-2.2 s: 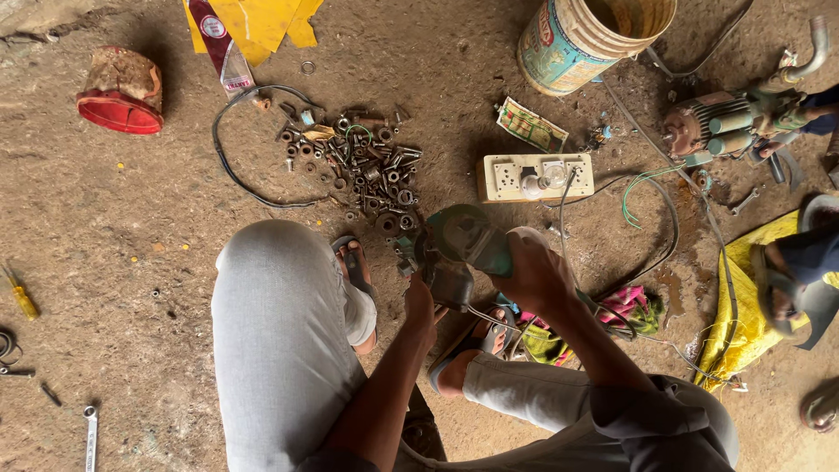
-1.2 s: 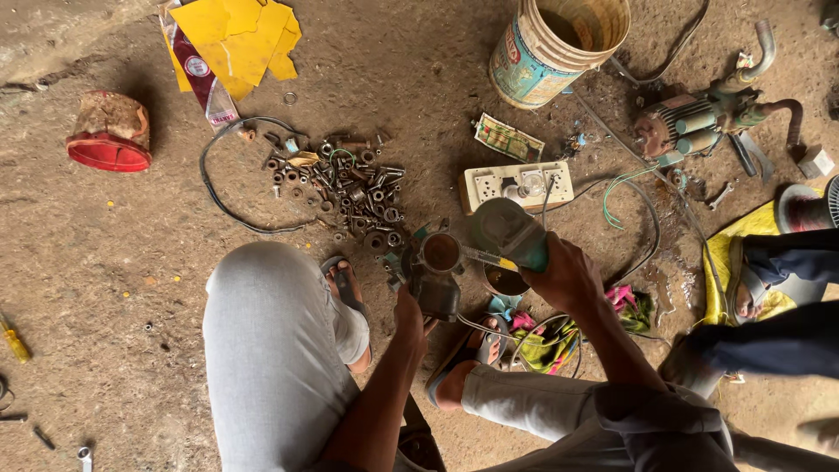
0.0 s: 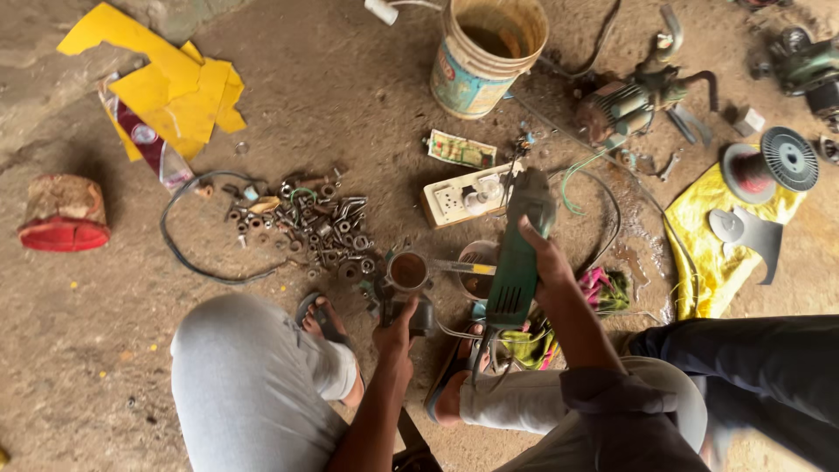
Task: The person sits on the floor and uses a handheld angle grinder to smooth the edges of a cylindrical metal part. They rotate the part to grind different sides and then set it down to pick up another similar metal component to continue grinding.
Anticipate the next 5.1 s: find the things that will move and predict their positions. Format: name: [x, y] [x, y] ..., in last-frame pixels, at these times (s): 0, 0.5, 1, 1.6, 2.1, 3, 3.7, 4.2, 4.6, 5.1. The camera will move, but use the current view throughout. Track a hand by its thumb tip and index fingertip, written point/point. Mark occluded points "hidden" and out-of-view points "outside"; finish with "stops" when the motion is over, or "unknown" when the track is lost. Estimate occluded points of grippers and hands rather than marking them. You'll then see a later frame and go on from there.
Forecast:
green angle grinder: [520, 249] [520, 247] [501, 232] [454, 230] [480, 242] [481, 294] [486, 289] [478, 290] [480, 299] [498, 271]
black pump casing with rusty round opening: [408, 290] [400, 281] [365, 271] [357, 283] [340, 268] [351, 245] [356, 245] [353, 243] [353, 241] [358, 230]
left hand: [413, 303]/[399, 313] [400, 293]/[391, 300] [368, 283]/[363, 285] [364, 289]/[352, 297] [349, 277]/[340, 280] [353, 257]/[351, 256] [356, 255]/[350, 257] [356, 257]/[353, 260] [355, 255]/[352, 257] [366, 244]/[351, 239]
right hand: [524, 222]/[514, 230] [526, 221]/[509, 235] [490, 222]/[487, 224] [438, 222]/[444, 223] [481, 258]/[489, 234] [477, 314]/[491, 287] [481, 310]/[494, 289] [476, 310]/[490, 289] [480, 319]/[490, 295] [494, 289]/[504, 260]

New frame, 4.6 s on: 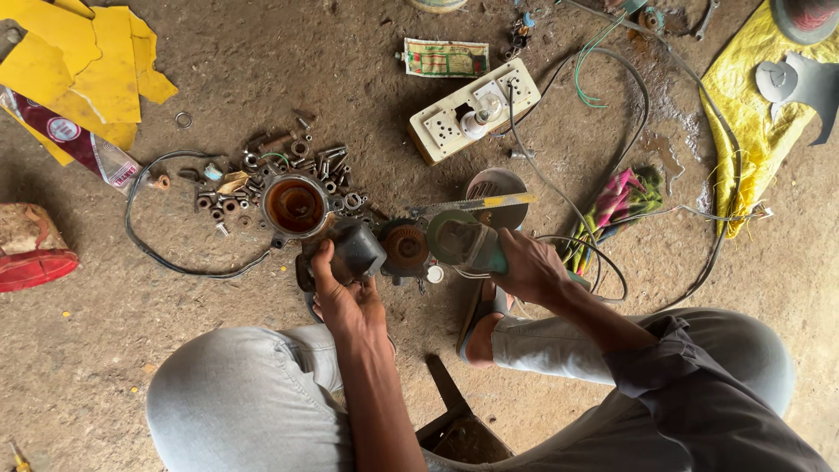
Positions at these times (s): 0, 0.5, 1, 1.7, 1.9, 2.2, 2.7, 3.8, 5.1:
green angle grinder: [490, 250] [506, 216] [501, 215] [465, 196] [470, 211] [485, 221] [496, 214] [452, 224] [446, 229]
black pump casing with rusty round opening: [323, 229] [315, 228] [77, 162] [210, 365] [229, 365] hidden hidden hidden hidden
green pump motor with rusty impeller: [404, 246] [404, 246] [404, 246] [404, 246] [404, 246] [404, 246] [404, 246] [383, 247] [381, 246]
left hand: [326, 250]/[328, 244] [326, 250]/[313, 236] [91, 208]/[49, 181] [216, 364]/[207, 372] [214, 366]/[207, 373] [204, 365]/[197, 368] [250, 181]/[247, 170] [382, 283]/[339, 219] [389, 279]/[325, 240]
right hand: [494, 273]/[501, 244] [504, 239]/[512, 200] [486, 237]/[504, 205] [449, 219]/[469, 185] [452, 229]/[470, 197] [467, 223]/[487, 200] [466, 225]/[496, 211] [449, 244]/[460, 209] [445, 254]/[460, 221]

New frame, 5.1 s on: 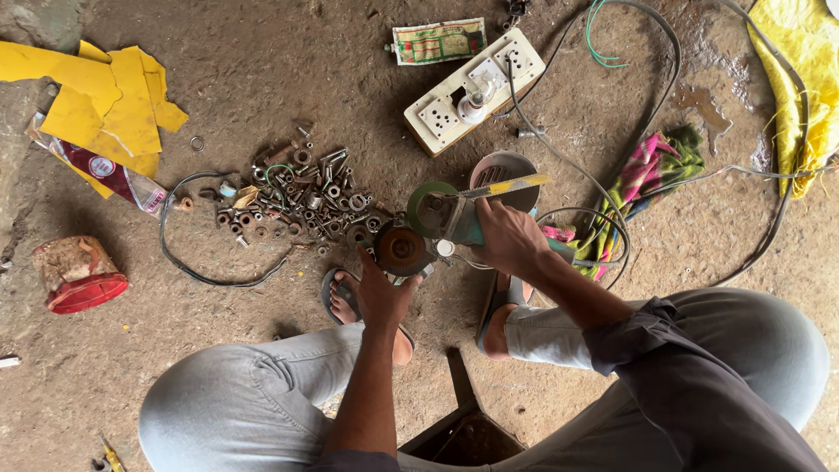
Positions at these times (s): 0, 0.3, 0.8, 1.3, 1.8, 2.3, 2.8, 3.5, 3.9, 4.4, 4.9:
green angle grinder: [472, 223] [468, 222] [468, 223] [465, 223] [489, 198] [479, 211] [469, 226] [478, 234] [472, 234] [466, 230] [456, 224]
left hand: [420, 277]/[354, 244] [420, 281]/[352, 249] [419, 282]/[350, 251] [413, 270]/[351, 254] [415, 278]/[364, 244] [424, 273]/[380, 271] [428, 271]/[381, 277] [428, 276]/[380, 279] [428, 276]/[382, 279] stops
right hand: [473, 249]/[486, 214] [472, 250]/[483, 211] [473, 251]/[481, 199] [473, 251]/[483, 212] [483, 225]/[506, 191] [479, 234]/[495, 197] [471, 250]/[487, 211] [475, 260]/[492, 216] [470, 258]/[489, 222] [469, 256]/[482, 214] [461, 246]/[471, 212]

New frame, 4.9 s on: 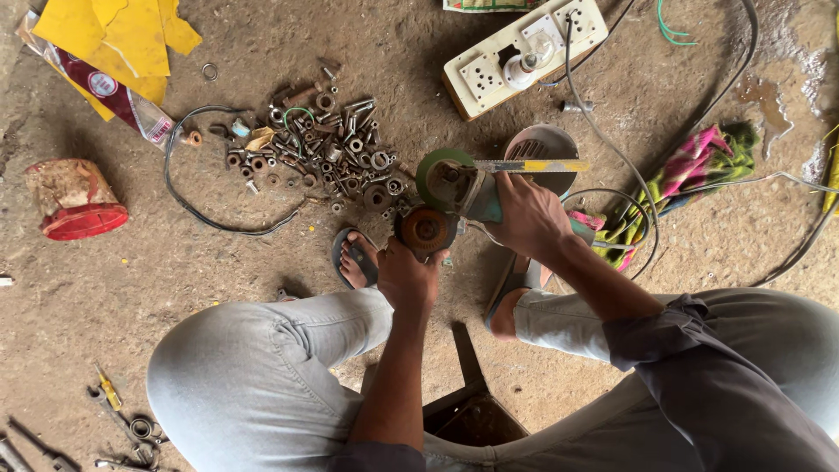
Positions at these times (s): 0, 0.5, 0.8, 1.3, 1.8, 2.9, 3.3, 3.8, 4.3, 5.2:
green angle grinder: [484, 197] [496, 187] [496, 188] [494, 187] [508, 191] [499, 209] [498, 209] [487, 202] [491, 186] [526, 249]
left hand: [448, 252]/[402, 246] [448, 242]/[392, 249] [443, 234]/[390, 256] [426, 269]/[355, 223] [445, 259]/[383, 208] [452, 257]/[383, 221] [450, 259]/[382, 221] [449, 260]/[381, 221] [450, 264]/[385, 224] [408, 214]/[396, 222]
right hand: [486, 221]/[502, 186] [493, 211]/[514, 167] [489, 214]/[515, 168] [492, 216]/[519, 165] [498, 212]/[525, 174] [500, 238]/[518, 199] [498, 237]/[517, 195] [490, 228]/[506, 188] [489, 208]/[507, 174] [539, 273]/[529, 232]

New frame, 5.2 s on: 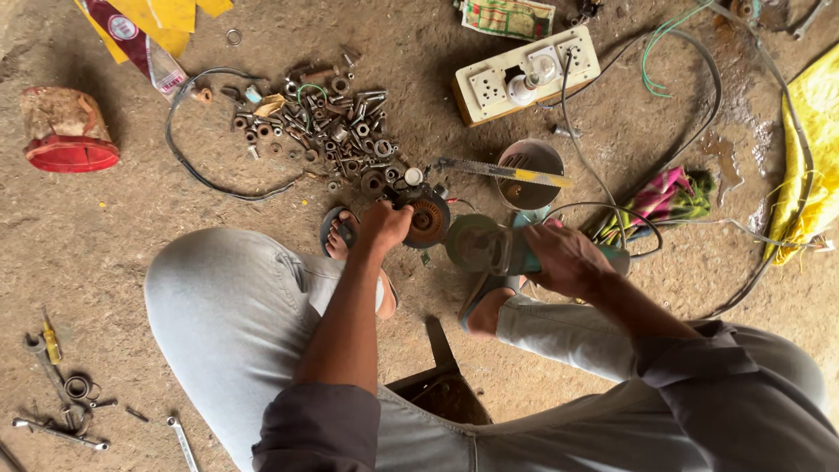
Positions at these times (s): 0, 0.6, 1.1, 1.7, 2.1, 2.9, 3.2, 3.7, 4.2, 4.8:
green angle grinder: [518, 250] [508, 255] [510, 247] [511, 239] [516, 228] [508, 219] [504, 215] [507, 220] [505, 260] [520, 231]
left hand: [407, 208]/[393, 216] [409, 208]/[394, 217] [405, 211]/[394, 220] [401, 217]/[394, 221] [400, 217]/[391, 221] [399, 219]/[392, 222] [399, 224]/[394, 227] [397, 220]/[391, 226] [396, 217]/[393, 224] [408, 204]/[387, 203]
right hand: [527, 274]/[524, 234] [514, 283]/[515, 239] [511, 271]/[518, 235] [513, 266]/[516, 220] [519, 255]/[525, 215] [504, 246]/[517, 199] [500, 241]/[515, 194] [510, 251]/[517, 188] [513, 286]/[512, 237] [520, 256]/[531, 220]

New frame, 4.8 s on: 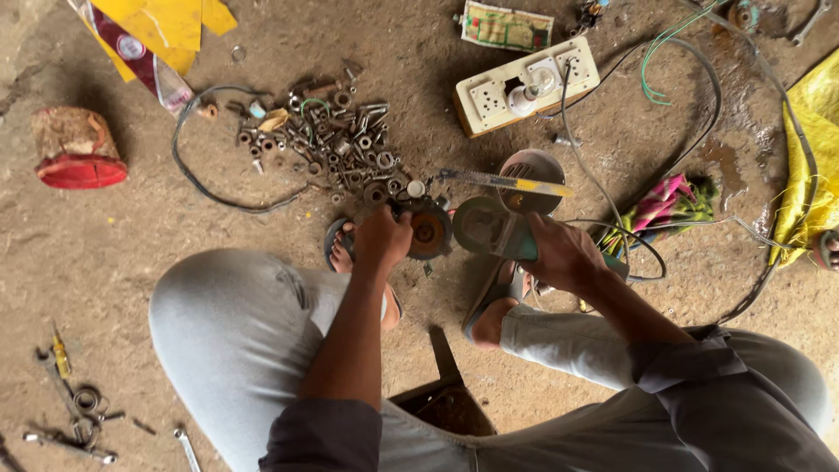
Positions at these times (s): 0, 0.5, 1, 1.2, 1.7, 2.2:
green angle grinder: [518, 237] [584, 167] [578, 141] [571, 146] [533, 199] [532, 219]
green pump motor with rusty impeller: [423, 229] [421, 233] [427, 235] [432, 241] [437, 238] [434, 248]
left hand: [408, 211]/[387, 210] [413, 267]/[437, 209] [431, 265]/[412, 221] [444, 255]/[408, 235] [464, 259]/[420, 226] [415, 276]/[417, 218]
right hand: [518, 263]/[529, 227] [563, 193]/[597, 159] [562, 171]/[595, 133] [556, 177]/[592, 135] [530, 227]/[550, 192] [530, 249]/[543, 201]

